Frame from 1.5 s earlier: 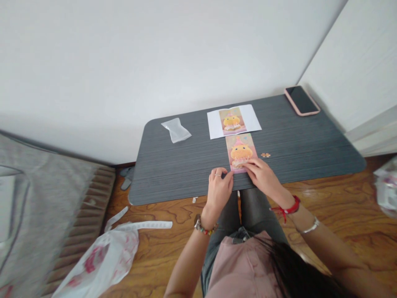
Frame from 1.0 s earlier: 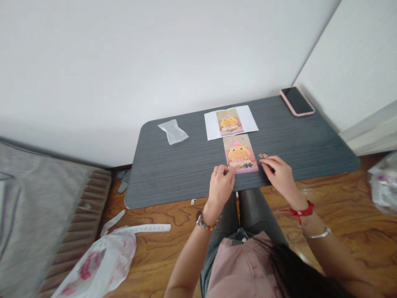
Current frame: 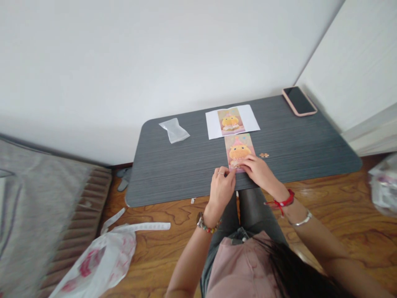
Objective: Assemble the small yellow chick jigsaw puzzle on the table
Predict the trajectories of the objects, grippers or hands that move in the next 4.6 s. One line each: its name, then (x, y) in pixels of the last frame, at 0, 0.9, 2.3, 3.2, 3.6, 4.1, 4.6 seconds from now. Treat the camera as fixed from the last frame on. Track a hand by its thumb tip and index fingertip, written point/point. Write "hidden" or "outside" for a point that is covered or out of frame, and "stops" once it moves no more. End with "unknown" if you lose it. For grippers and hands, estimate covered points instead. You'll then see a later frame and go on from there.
small orange jigsaw piece: (264, 155) (264, 155) (261, 154) (258, 158) (250, 162) hidden hidden
left hand: (233, 176)/(236, 172) (227, 174)/(233, 167) (218, 176)/(222, 171) (218, 176)/(222, 171) (218, 176)/(222, 171) (235, 174)/(241, 168) (239, 172)/(246, 165)
right hand: (241, 165)/(237, 167) (249, 170)/(239, 168) (264, 156)/(261, 156) (261, 159)/(259, 160) (252, 164)/(250, 164) (252, 166)/(248, 166) (251, 168)/(246, 167)

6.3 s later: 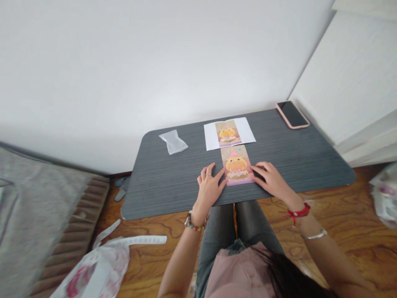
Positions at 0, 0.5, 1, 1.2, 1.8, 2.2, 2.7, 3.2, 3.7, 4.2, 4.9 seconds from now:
left hand: (225, 180)/(225, 170) (225, 180)/(224, 169) (225, 180)/(224, 170) (226, 180)/(225, 170) (225, 180)/(224, 169) (224, 180)/(223, 169) (222, 180)/(223, 169) (223, 179)/(220, 162) (224, 180)/(222, 164) (224, 180)/(220, 163) (219, 151)/(216, 143)
right hand: (253, 178)/(248, 168) (253, 178)/(249, 169) (252, 177)/(249, 169) (252, 177)/(248, 170) (251, 175)/(247, 166) (250, 174)/(245, 166) (250, 174)/(246, 166) (251, 170)/(247, 161) (249, 173)/(243, 159) (249, 170)/(243, 158) (242, 150)/(238, 140)

